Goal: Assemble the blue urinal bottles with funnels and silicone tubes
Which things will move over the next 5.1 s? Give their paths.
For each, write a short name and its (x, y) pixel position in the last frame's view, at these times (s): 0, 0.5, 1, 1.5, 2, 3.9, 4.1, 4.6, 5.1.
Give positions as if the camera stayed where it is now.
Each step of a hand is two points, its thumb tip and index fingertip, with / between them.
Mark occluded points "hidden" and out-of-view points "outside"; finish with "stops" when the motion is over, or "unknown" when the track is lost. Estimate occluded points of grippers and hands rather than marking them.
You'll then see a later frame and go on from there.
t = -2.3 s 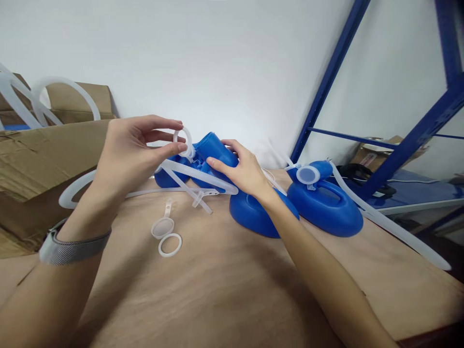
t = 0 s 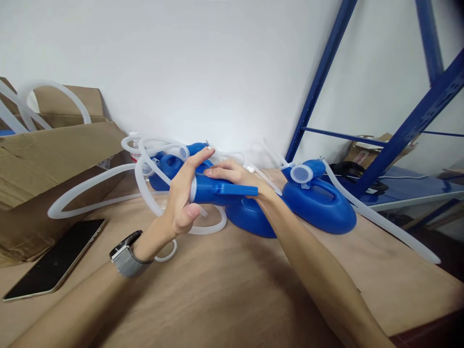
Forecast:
blue funnel with handle: (216, 190) (222, 178) (221, 172) (209, 174) (192, 193) (190, 219) stops
white plastic ring: (194, 189) (198, 160) (202, 150) (182, 153) (187, 167) hidden hidden hidden hidden
white plastic ring: (167, 253) (167, 253) (167, 253) (167, 253) (167, 253) hidden (196, 210) (211, 194) (212, 194)
left hand: (207, 207)/(221, 153) (151, 118)/(204, 119) (226, 180)/(213, 142) (206, 174)/(198, 166) (202, 179)/(191, 171) unknown
right hand: (203, 167)/(211, 180) (216, 154)/(200, 181) (219, 157)/(199, 173) (216, 153)/(205, 161) (198, 200)/(195, 157) (241, 200)/(235, 182) (243, 212)/(228, 192) (241, 216)/(223, 197) (242, 216)/(224, 198)

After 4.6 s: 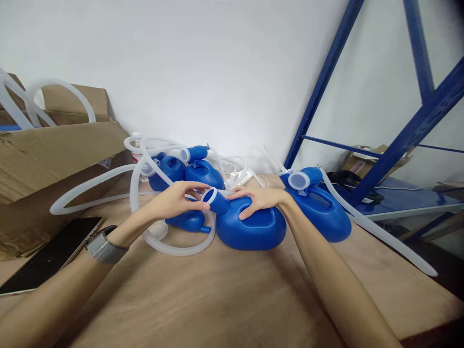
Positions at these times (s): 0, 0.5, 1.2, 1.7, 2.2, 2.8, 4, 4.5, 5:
blue funnel with handle: (188, 220) (188, 220) (188, 220) (188, 220) (188, 220) (188, 220) (188, 220) (188, 220) (153, 232)
white plastic ring: (210, 196) (210, 196) (215, 197) (214, 197) (210, 197) (211, 198) (219, 191) stops
looped silicone tube with clip: (165, 248) (165, 248) (165, 248) (165, 248) (165, 248) (165, 248) (165, 248) (150, 241) (145, 247)
left hand: (212, 207)/(213, 190) (213, 210)/(212, 198) (229, 202)/(226, 192) (230, 207)/(227, 190) (225, 215)/(215, 181) (223, 211)/(212, 183) unknown
right hand: (238, 220)/(222, 200) (240, 220)/(222, 201) (239, 222)/(221, 202) (238, 220)/(222, 201) (238, 218)/(222, 199) (239, 219)/(223, 200) (244, 207)/(233, 196) (241, 199)/(235, 197) (240, 200)/(234, 196)

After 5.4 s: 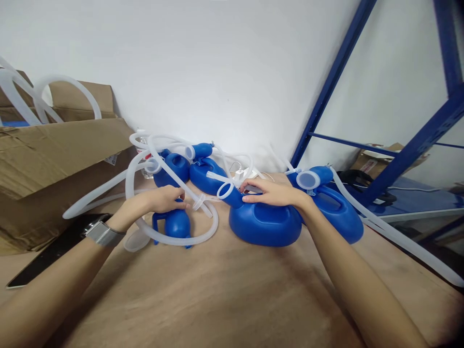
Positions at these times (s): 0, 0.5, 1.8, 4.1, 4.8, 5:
blue funnel with handle: (176, 222) (181, 217) (190, 214) (240, 175) (225, 183) (223, 185)
white plastic ring: hidden hidden (181, 190) (215, 178) (199, 189) (197, 191)
translucent cap with strap: (136, 241) (136, 241) (163, 227) (194, 190) stops
left hand: (190, 208)/(183, 204) (160, 218)/(167, 199) (179, 204)/(166, 204) (181, 159)/(179, 160) (192, 143)/(186, 157) (189, 141)/(187, 157)
right hand: (243, 198)/(239, 194) (242, 201)/(235, 192) (243, 194)/(234, 179) (258, 146)/(264, 170) (241, 156)/(251, 180) (239, 154)/(250, 181)

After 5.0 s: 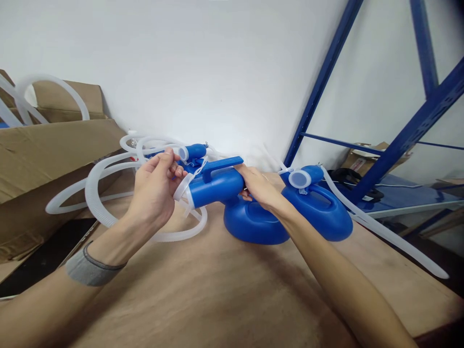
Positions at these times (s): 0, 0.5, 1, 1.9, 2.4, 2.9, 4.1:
blue funnel with handle: (215, 186) (211, 186) (207, 188) (218, 183) (207, 194) (219, 198) (226, 205)
white plastic ring: (188, 192) (186, 192) (176, 191) (195, 184) hidden hidden hidden
translucent cap with strap: (182, 190) (181, 193) (172, 191) (190, 185) (177, 194) (188, 199) (196, 216)
left hand: (179, 141)/(177, 158) (188, 156)/(194, 169) (176, 151)/(187, 165) (180, 146)/(201, 156) (186, 159)/(192, 164) (209, 196)/(216, 168) (211, 206)/(225, 193)
right hand: (230, 155)/(242, 181) (228, 156)/(238, 184) (225, 167)/(210, 178) (222, 173)/(219, 184) (205, 186)/(205, 181) (226, 179)/(207, 178) (227, 178)/(237, 186)

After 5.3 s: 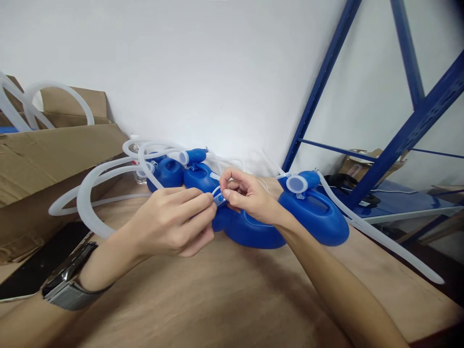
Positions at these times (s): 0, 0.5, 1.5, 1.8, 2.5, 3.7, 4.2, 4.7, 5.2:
blue funnel with handle: (219, 215) (225, 212) (219, 213) (214, 199) (215, 199) (217, 213) (218, 217) (215, 215) (201, 186)
translucent cap with strap: hidden hidden hidden (197, 203) (195, 210) (192, 219) (194, 232) (190, 227) (173, 180)
left hand: (211, 213)/(218, 215) (211, 213)/(231, 206) (210, 210)/(224, 206) (223, 194)/(217, 197) (226, 209)/(219, 217) (220, 195)/(212, 211) (219, 200)/(210, 211) (220, 196)/(212, 204) (201, 188)/(197, 173)
right hand: (221, 195)/(227, 193) (225, 194)/(231, 192) (225, 196)/(222, 196) (229, 195)/(227, 182) (228, 196)/(227, 183) (228, 204)/(225, 200) (230, 203)/(232, 202) (226, 201)/(220, 186) (232, 192)/(225, 164)

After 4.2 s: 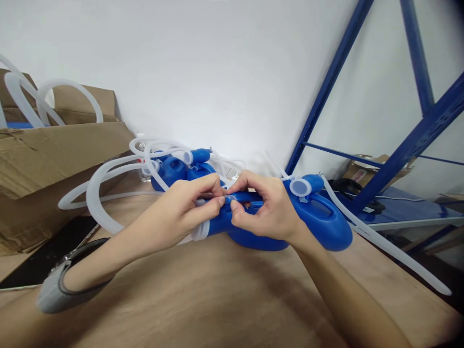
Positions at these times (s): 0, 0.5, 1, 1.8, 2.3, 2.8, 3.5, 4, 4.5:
blue funnel with handle: (223, 217) (220, 215) (207, 186) (163, 203) (143, 186) (161, 215) (176, 166) (176, 162) (186, 169)
translucent cap with strap: (200, 230) (196, 225) (180, 179) (137, 173) (115, 170) (150, 196) (147, 166) (147, 162) (155, 165)
silicone tube: hidden hidden hidden hidden hidden (250, 187) (252, 184) (251, 182) (240, 183)
left hand: (225, 200)/(215, 211) (226, 197)/(217, 204) (207, 188)/(202, 173) (161, 189)/(162, 183) (138, 175)/(139, 170) (163, 205)/(168, 199) (167, 162)/(164, 154) (171, 159)/(165, 150) (178, 163)/(173, 154)
right hand: (235, 204)/(238, 203) (232, 201)/(226, 186) (237, 193)/(230, 165) (245, 185)/(239, 189) (243, 190)/(240, 188) (243, 191)/(242, 196) (244, 188)/(243, 183) (246, 188)/(246, 184) (240, 193)/(238, 180)

